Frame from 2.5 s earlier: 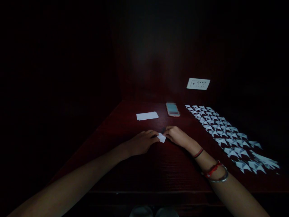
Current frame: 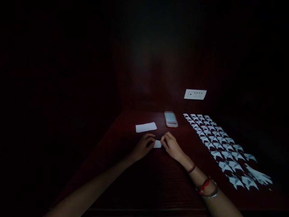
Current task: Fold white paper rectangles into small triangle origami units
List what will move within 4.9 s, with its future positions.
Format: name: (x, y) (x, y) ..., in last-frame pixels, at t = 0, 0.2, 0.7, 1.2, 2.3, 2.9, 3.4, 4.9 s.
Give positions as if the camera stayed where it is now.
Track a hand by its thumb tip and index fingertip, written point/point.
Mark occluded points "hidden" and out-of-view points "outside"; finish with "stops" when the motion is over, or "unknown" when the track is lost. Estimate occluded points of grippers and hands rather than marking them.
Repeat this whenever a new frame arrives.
left hand: (155, 143)/(156, 143) (158, 138)/(159, 140) (161, 140)/(162, 141) (155, 136)/(156, 139) (158, 141)/(159, 142) (158, 146)/(159, 141) (159, 145)/(158, 146) (158, 146)/(156, 135)
right hand: (163, 141)/(162, 142) (165, 139)/(163, 139) (164, 140)/(163, 142) (166, 139)/(165, 138) (163, 143)/(161, 137) (166, 139)/(164, 134) (165, 144)/(162, 138) (164, 150)/(162, 147)

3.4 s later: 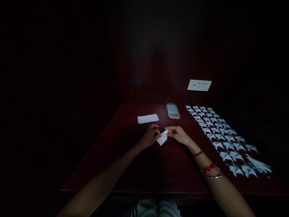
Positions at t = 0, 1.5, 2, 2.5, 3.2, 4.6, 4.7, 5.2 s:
left hand: (161, 135)/(160, 136) (160, 136)/(158, 126) (159, 137)/(157, 125) (159, 137)/(157, 128) (159, 137)/(157, 129) (161, 141)/(160, 132) (161, 142)/(161, 131) (160, 137)/(158, 137)
right hand: (167, 134)/(164, 128) (166, 140)/(163, 137) (167, 139)/(165, 138) (166, 140)/(166, 139) (167, 137)/(166, 139) (169, 132)/(169, 136) (168, 131)/(168, 133) (165, 134)/(164, 129)

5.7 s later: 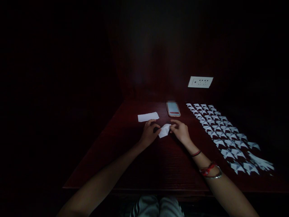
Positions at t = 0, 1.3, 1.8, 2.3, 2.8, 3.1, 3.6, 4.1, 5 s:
white folded origami paper: (164, 131) (161, 136) (162, 135) (162, 136) (161, 135) (160, 134) (160, 135) stops
left hand: (160, 129)/(160, 129) (160, 134)/(160, 134) (161, 135)/(161, 136) (164, 137)/(161, 135) (159, 133)/(160, 134) (157, 132)/(160, 127) (158, 132)/(160, 131) (159, 132)/(161, 131) (158, 134)/(158, 132)
right hand: (171, 126)/(170, 121) (165, 136)/(164, 123) (166, 133)/(163, 126) (165, 134)/(162, 131) (165, 133)/(163, 131) (164, 134)/(163, 133) (165, 134)/(164, 134) (166, 136)/(164, 136) (164, 138)/(162, 138)

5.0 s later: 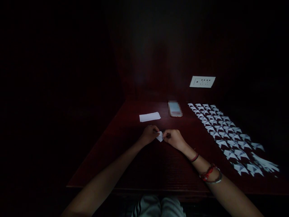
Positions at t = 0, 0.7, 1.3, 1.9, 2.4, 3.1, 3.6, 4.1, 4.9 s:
white folded origami paper: (160, 136) (162, 134) (162, 132) (163, 130) (164, 132) (164, 135) (163, 134) (163, 129) (161, 129)
left hand: (159, 134)/(159, 132) (160, 132)/(162, 131) (160, 131)/(163, 130) (161, 130)/(163, 131) (163, 131)/(163, 131) (163, 131)/(163, 130) (162, 131)/(162, 130) (163, 129)/(164, 129) (162, 127)/(161, 128)
right hand: (165, 138)/(163, 138) (167, 133)/(164, 132) (166, 131)/(163, 132) (167, 130)/(165, 131) (167, 129)/(164, 130) (167, 129)/(166, 131) (166, 130)/(164, 130) stops

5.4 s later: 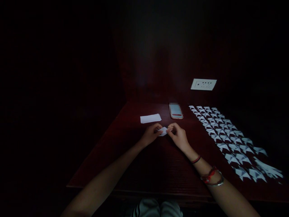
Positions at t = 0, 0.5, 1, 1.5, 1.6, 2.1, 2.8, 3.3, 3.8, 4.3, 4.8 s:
white folded origami paper: (163, 131) (164, 134) (165, 134) (164, 133) (163, 134) (164, 137) (163, 135) (162, 138) (165, 141) (166, 138) (165, 136)
left hand: (163, 132)/(163, 130) (164, 132)/(164, 133) (164, 135)/(164, 133) (162, 133)/(162, 133) (162, 133)/(161, 134) (162, 136)/(163, 136) (159, 133)/(161, 134) (158, 136)/(163, 136) (158, 139)/(165, 140) stops
right hand: (168, 130)/(167, 128) (167, 132)/(166, 134) (168, 130)/(167, 134) (168, 132)/(168, 135) (168, 133)/(167, 135) (167, 134)/(166, 135) (169, 134)/(167, 134) (166, 139)/(164, 138) (173, 142)/(172, 144) (171, 139)/(167, 135) (171, 135)/(166, 134)

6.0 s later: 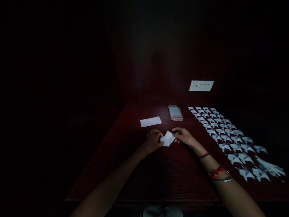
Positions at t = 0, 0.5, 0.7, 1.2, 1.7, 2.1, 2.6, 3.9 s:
right hand: (173, 135)/(172, 131) (170, 136)/(171, 129) (169, 136)/(170, 129) (170, 137)/(169, 129) (170, 138)/(167, 135) (170, 138)/(167, 134) (171, 139)/(168, 137) (169, 139)/(165, 138)

